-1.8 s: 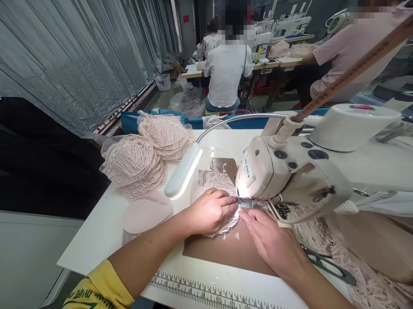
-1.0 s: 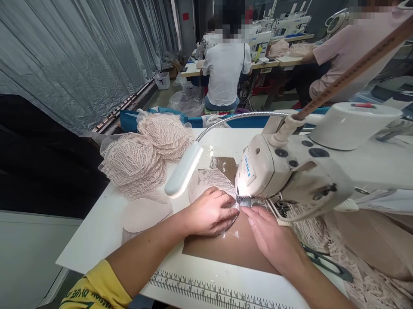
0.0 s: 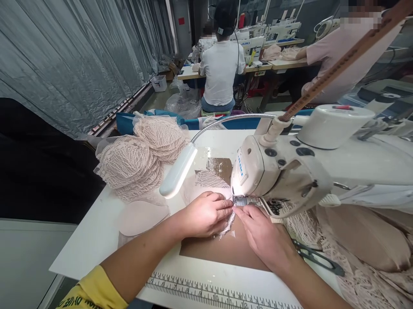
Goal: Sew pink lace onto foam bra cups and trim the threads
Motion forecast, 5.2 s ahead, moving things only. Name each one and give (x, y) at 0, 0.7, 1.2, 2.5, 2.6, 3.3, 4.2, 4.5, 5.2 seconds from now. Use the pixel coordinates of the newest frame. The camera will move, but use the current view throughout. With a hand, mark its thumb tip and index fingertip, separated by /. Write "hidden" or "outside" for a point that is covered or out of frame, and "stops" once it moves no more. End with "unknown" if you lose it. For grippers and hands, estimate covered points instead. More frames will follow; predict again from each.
pink foam bra cup with lace: (209, 200) (210, 198) (210, 197) (212, 194) (211, 193) (211, 193) (209, 192) (208, 190) (207, 185)
left hand: (230, 222)/(237, 212) (225, 234)/(225, 224) (230, 231)/(231, 219) (211, 225)/(222, 216) (221, 215)/(222, 214) (229, 226)/(224, 220) (230, 217)/(231, 214) (231, 214)/(229, 211) (229, 210)/(232, 204)
right hand: (251, 218)/(234, 207) (248, 218)/(237, 207) (251, 225)/(233, 216) (238, 214)/(234, 220) (238, 213)/(235, 222) (244, 226)/(233, 220) (253, 221)/(236, 212) (254, 219)/(237, 207) (252, 218)/(235, 205)

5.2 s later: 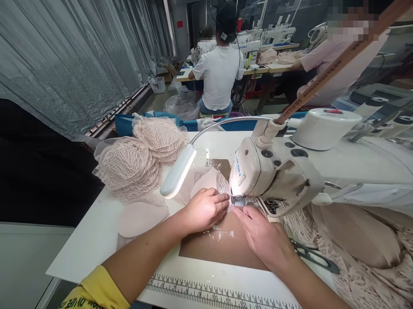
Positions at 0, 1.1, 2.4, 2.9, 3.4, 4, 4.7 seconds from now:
pink foam bra cup with lace: (206, 186) (199, 182) (192, 178) stops
pink foam bra cup with lace: (142, 220) hidden (227, 271) (228, 256) (227, 254) (218, 241) (209, 226)
left hand: (228, 210)/(230, 204) (192, 201)/(192, 177) (237, 250)/(214, 232) (220, 217)/(226, 210) (232, 233)/(233, 220) (229, 229)/(234, 205) (229, 222)/(230, 214)
right hand: (250, 218)/(233, 205) (243, 221)/(234, 210) (245, 243)/(254, 251) (241, 233)/(236, 229) (241, 227)/(234, 215) (238, 222)/(233, 208) (249, 218)/(238, 211)

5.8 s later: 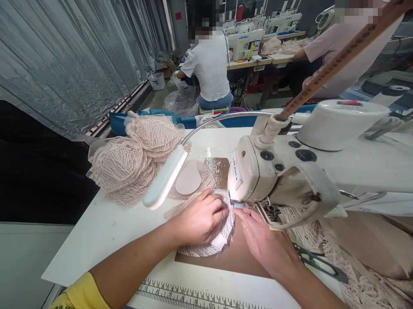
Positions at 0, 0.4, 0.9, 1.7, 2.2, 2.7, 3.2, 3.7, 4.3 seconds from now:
pink foam bra cup with lace: (203, 225) (204, 224) (206, 223) (207, 215) (208, 213) (207, 209) stops
left hand: (224, 222)/(230, 212) (226, 231)/(237, 217) (228, 227)/(236, 213) (224, 219)/(233, 210) (224, 217)/(232, 207) (222, 212)/(229, 203) (223, 221)/(230, 213) (226, 223)/(230, 214) (225, 226)/(232, 216)
right hand: (246, 218)/(235, 210) (246, 220)/(233, 210) (247, 219)/(233, 207) (247, 219)/(232, 207) (246, 218)/(232, 207) (246, 221)/(231, 208) (253, 225)/(231, 212) (254, 228)/(233, 213) (248, 242)/(231, 238)

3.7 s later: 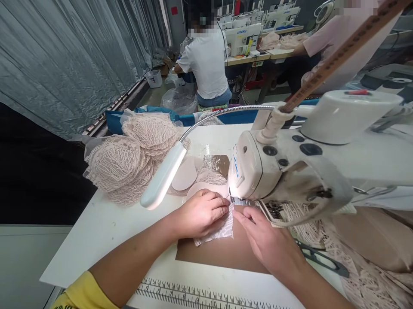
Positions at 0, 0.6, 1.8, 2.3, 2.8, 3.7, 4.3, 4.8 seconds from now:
pink foam bra cup with lace: (210, 206) (210, 207) (209, 194) (208, 191) (215, 219) (213, 218) (208, 210) (208, 211)
left hand: (227, 221)/(231, 211) (226, 224)/(233, 213) (221, 213)/(232, 206) (217, 207)/(230, 198) (222, 226)/(219, 216) (224, 253)/(233, 228) (221, 210)/(211, 217) (222, 219)/(212, 227)
right hand: (255, 224)/(233, 211) (250, 239)/(232, 235) (253, 219)/(233, 206) (252, 218)/(233, 206) (248, 220)/(235, 208) (251, 222)/(235, 210) (238, 216)/(236, 220) (236, 222)/(233, 227)

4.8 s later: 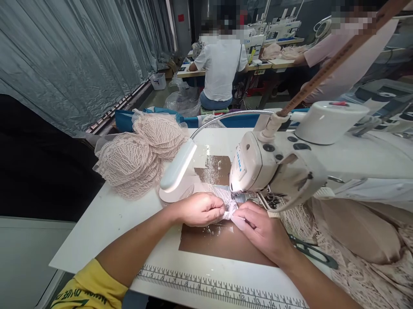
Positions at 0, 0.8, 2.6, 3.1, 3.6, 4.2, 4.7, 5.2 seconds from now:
pink foam bra cup with lace: (211, 205) (211, 210) (207, 187) (212, 236) (212, 235) (212, 252) (214, 264) (215, 262)
dark thread snips: (310, 251) (310, 251) (310, 251) (289, 241) (308, 246) (255, 230) (246, 230) (247, 228)
left hand: (224, 212)/(214, 220) (233, 229)/(234, 208) (221, 203)/(221, 187) (219, 255)/(230, 252) (210, 208)/(211, 187) (220, 222)/(222, 220) (228, 230)/(228, 228) (222, 228)/(220, 228)
right hand: (237, 216)/(233, 221) (246, 226)/(238, 230) (238, 221)/(231, 208) (308, 253)/(285, 241) (312, 255)/(296, 234) (240, 229)/(234, 220) (232, 228)/(227, 222) (234, 228)/(230, 222)

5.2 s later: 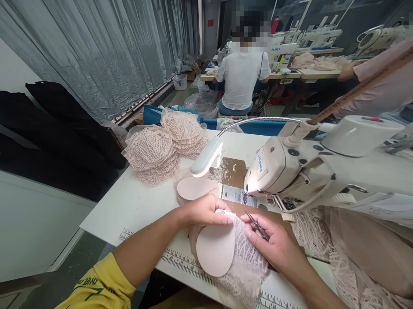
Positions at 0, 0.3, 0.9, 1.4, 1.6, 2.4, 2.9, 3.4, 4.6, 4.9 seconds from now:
pink foam bra cup with lace: (223, 252) (224, 253) (225, 254) (224, 253) (224, 253) (223, 254) (223, 256) (230, 257) (233, 251) (234, 252)
dark thread snips: (259, 227) (259, 227) (262, 220) (262, 234) (261, 234) (256, 222) (252, 231) (259, 229) (266, 231) (266, 223)
left hand: (234, 223)/(231, 224) (231, 222)/(224, 223) (241, 227)/(240, 228) (240, 226)/(241, 226) (240, 226)/(241, 227) (241, 229)/(240, 230) (242, 231)/(236, 234) (231, 232)/(229, 227) (236, 223)/(232, 218) (237, 230)/(231, 225)
right hand: (246, 226)/(241, 221) (244, 227)/(241, 217) (259, 219)/(248, 216) (251, 233)/(242, 224) (249, 234)/(240, 224) (250, 222)/(244, 218) (242, 228)/(237, 224) (243, 224)/(242, 225) (251, 225)/(253, 233) (255, 221)/(248, 216)

